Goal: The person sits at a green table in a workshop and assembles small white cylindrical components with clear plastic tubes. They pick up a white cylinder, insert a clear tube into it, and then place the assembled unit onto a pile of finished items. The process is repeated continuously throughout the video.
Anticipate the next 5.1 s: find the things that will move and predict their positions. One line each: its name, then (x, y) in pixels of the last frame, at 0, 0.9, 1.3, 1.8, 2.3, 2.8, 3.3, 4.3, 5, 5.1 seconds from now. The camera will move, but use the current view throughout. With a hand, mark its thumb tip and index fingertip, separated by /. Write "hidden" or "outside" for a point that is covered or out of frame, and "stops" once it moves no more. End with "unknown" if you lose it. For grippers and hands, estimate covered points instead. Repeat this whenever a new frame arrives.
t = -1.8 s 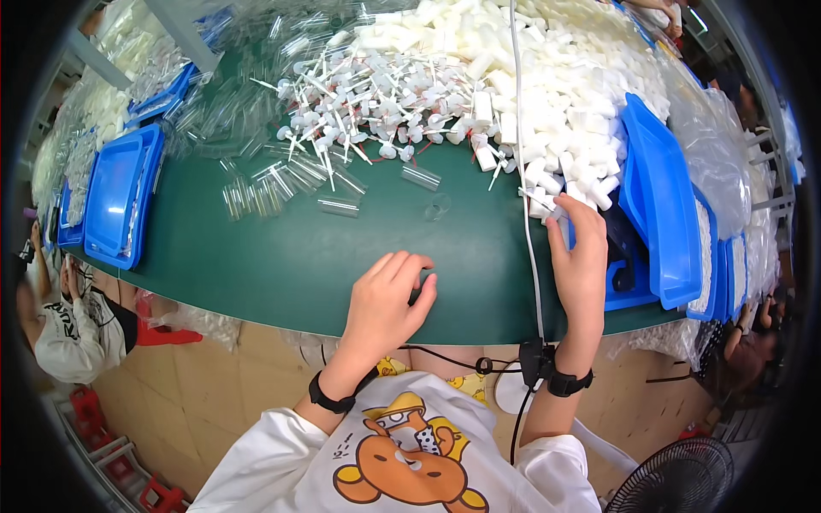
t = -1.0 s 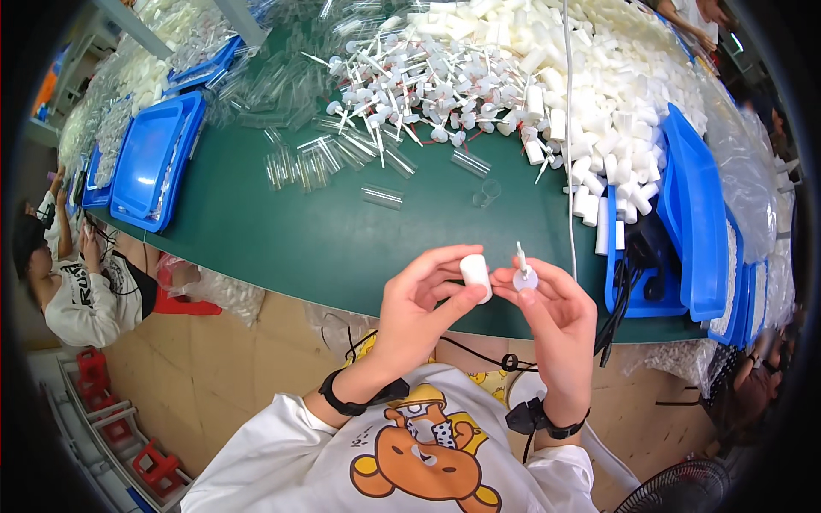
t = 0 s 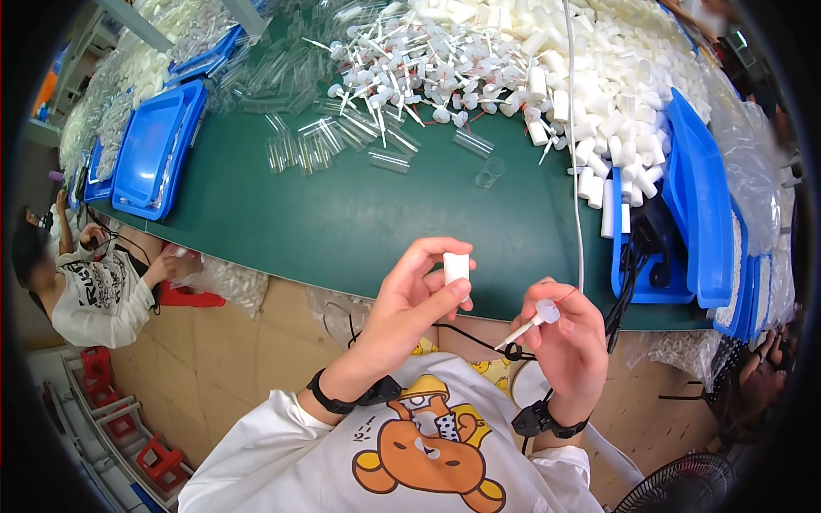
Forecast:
white foam cylinder: (457, 273) (481, 300) (491, 317) (491, 323) (493, 315) (485, 322) (504, 329) (497, 309) (504, 233) (483, 220)
white stem with cap and red wire: (531, 322) (498, 312) (495, 317) (493, 322) (496, 312) (489, 315) (516, 316) (515, 310) (522, 233) (497, 220)
left hand: (458, 281)/(465, 249) (478, 299)/(488, 264) (486, 309)/(501, 283) (485, 321)/(498, 284) (490, 322)/(492, 265) (485, 327)/(487, 291) (487, 351)/(501, 308) (484, 322)/(492, 294) (419, 245)/(436, 242) (415, 243)/(432, 242)
right hand: (567, 321)/(529, 288) (500, 307)/(490, 281) (499, 312)/(490, 288) (496, 315)/(490, 289) (503, 300)/(500, 280) (495, 303)/(500, 283) (524, 308)/(514, 290) (500, 323)/(515, 296) (505, 239)/(512, 223) (487, 229)/(495, 210)

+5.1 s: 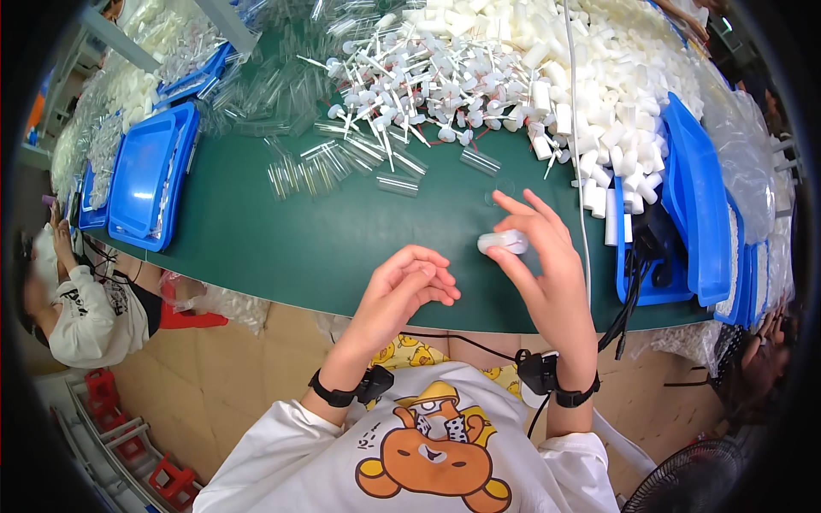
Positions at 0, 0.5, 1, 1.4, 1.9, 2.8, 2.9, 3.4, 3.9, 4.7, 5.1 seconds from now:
white foam cylinder: (496, 242) (500, 299) (554, 327) (520, 343) (511, 362) (497, 345) (496, 348) (497, 349) (466, 365) (457, 362) (456, 357)
white stem with cap and red wire: (511, 241) (524, 295) (575, 329) (544, 349) (537, 364) (523, 346) (524, 347) (523, 343) (471, 346) hidden hidden
clear plastic tube: (498, 191) (466, 261) (467, 318) (472, 342) (478, 360) (477, 346) (477, 348) (483, 354) (464, 374) (456, 364) (455, 359)
left hand: (429, 266)/(445, 264) (432, 265)/(450, 252) (458, 325)/(473, 300) (472, 355)/(484, 325) (481, 371)/(490, 346) (487, 354)/(489, 326) (488, 355)/(487, 328) (493, 367)/(497, 334) (467, 349)/(488, 350) (465, 335)/(482, 334) (460, 325)/(481, 330)
right hand: (501, 250)/(508, 231) (496, 312)/(500, 283) (538, 345)/(558, 309) (509, 357)/(527, 330) (504, 375)/(518, 343) (510, 353)/(505, 333) (504, 364)/(501, 328) (481, 367)/(509, 309) (476, 365)/(466, 323) (473, 330)/(443, 368) (471, 332)/(445, 359)

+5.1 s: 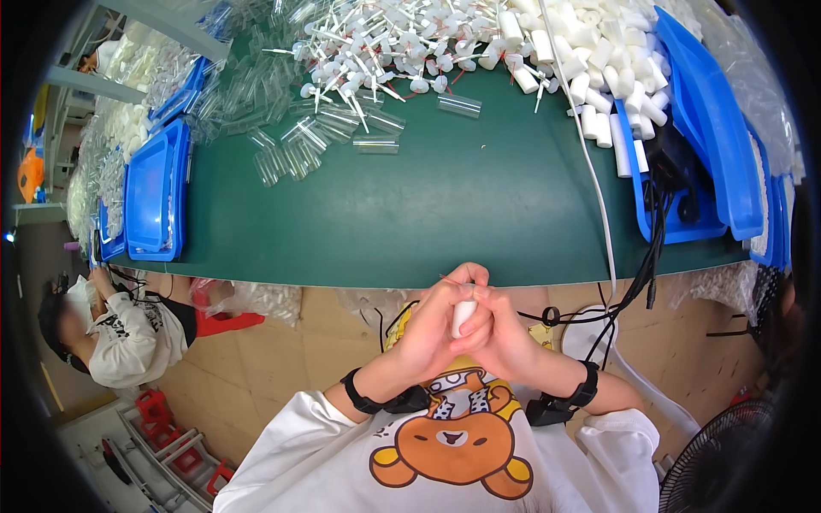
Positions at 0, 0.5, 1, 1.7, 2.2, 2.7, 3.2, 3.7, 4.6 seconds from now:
white foam cylinder: (463, 318) (452, 317) (451, 314) (448, 306) (449, 304) (448, 301) (452, 302) (451, 301) (436, 302)
clear plastic tube: (462, 321) (452, 320) (451, 315) (448, 307) (449, 305) (448, 302) (452, 303) (451, 302) (436, 302)
left hand: (461, 283)/(486, 286) (459, 313)/(472, 314) (455, 316)/(467, 315) (467, 305)/(468, 314) (469, 302)/(475, 310) (466, 304)/(468, 311) (467, 303)/(471, 310) (471, 295)/(479, 302) (472, 293)/(463, 303)
right hand: (479, 290)/(454, 322) (461, 317)/(447, 313) (444, 325)/(440, 313) (426, 320)/(433, 304) (438, 315)/(437, 307) (423, 304)/(422, 315) (438, 314)/(437, 317) (437, 321)/(440, 301) (425, 324)/(434, 306)

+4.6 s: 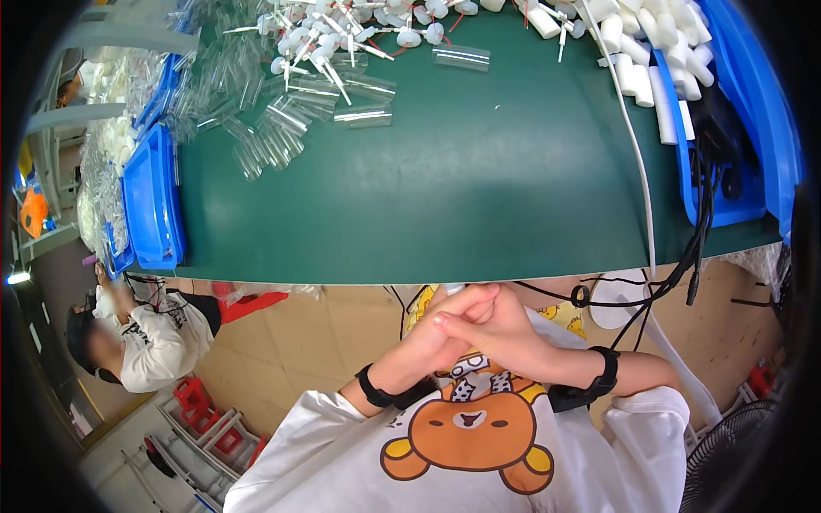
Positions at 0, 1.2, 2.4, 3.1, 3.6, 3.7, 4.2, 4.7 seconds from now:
white foam cylinder: hidden hidden hidden (542, 107) (485, 274) (490, 267) (483, 272) (485, 274)
white stem with cap and red wire: hidden hidden hidden (607, 114) (494, 312) (539, 290) (529, 336) (519, 330)
left hand: (494, 277)/(484, 288) (354, 296)/(352, 290) (469, 221)/(474, 209) (458, 229)/(476, 187) (480, 276)/(501, 224) (482, 287)/(497, 224) (477, 301)/(485, 232) (481, 301)/(488, 226)
right hand: (442, 318)/(451, 293) (506, 342)/(513, 308) outside (600, 152)/(576, 77) (522, 326)/(492, 276) (550, 312)/(531, 253) (561, 361)/(541, 309) (556, 357)/(525, 265)

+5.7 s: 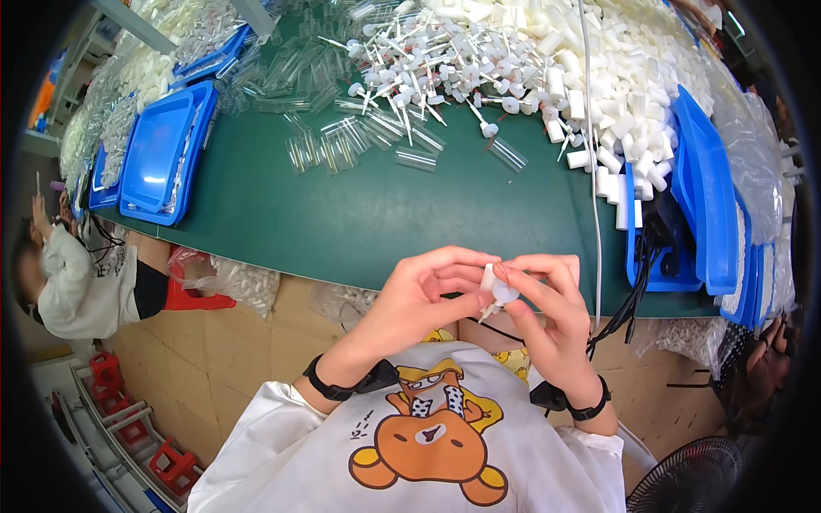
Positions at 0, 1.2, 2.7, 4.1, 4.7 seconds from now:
white foam cylinder: (489, 285) (493, 292) (516, 204) (527, 318) (518, 329)
white stem with cap and red wire: (500, 298) (508, 281) (516, 203) (551, 324) (544, 327)
clear plastic tube: (508, 154) (508, 154) (512, 162) (477, 316) (486, 333)
left hand: (487, 301)/(497, 262) (485, 309)/(495, 276) (449, 227)/(457, 206) (492, 330)/(508, 288) (500, 357)/(507, 317)
right hand: (507, 304)/(501, 271) (515, 291)/(508, 263) (512, 221)/(510, 197) (510, 331)/(520, 304) (519, 351)/(521, 300)

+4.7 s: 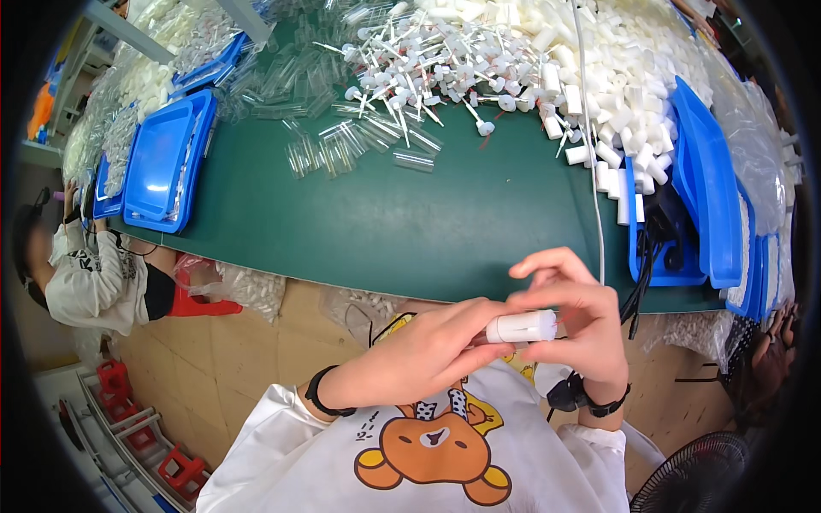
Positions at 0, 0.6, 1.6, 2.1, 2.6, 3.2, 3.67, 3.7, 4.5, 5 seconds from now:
white foam cylinder: (518, 327) (492, 331) (493, 335) (495, 336) (488, 316) (472, 325) (463, 337) (464, 339) (459, 318) (455, 318)
white stem with cap and red wire: (544, 324) (520, 322) (519, 320) (521, 325) (498, 308) (481, 300) (470, 316) (468, 320) (460, 311) hidden
clear plastic tube: (485, 332) (480, 338) (481, 341) (483, 342) (471, 336) (470, 328) (462, 338) (462, 341) (461, 315) (459, 312)
left hand: (501, 356)/(507, 316) (497, 352)/(510, 299) (501, 358)/(508, 339) (513, 352)/(525, 311) (493, 309)/(502, 333) (479, 294)/(479, 324) (467, 311)/(485, 328) (467, 315)/(484, 330) (470, 315)/(473, 327) (466, 321)/(464, 329)
right hand: (519, 349)/(520, 298) (496, 340)/(496, 330) (507, 326)/(497, 319) (515, 333)/(498, 329) (507, 311)/(476, 295) (488, 299)/(441, 306) (483, 315)/(449, 316) (480, 319)/(450, 318) (431, 330)/(436, 317) (429, 317)/(435, 331)

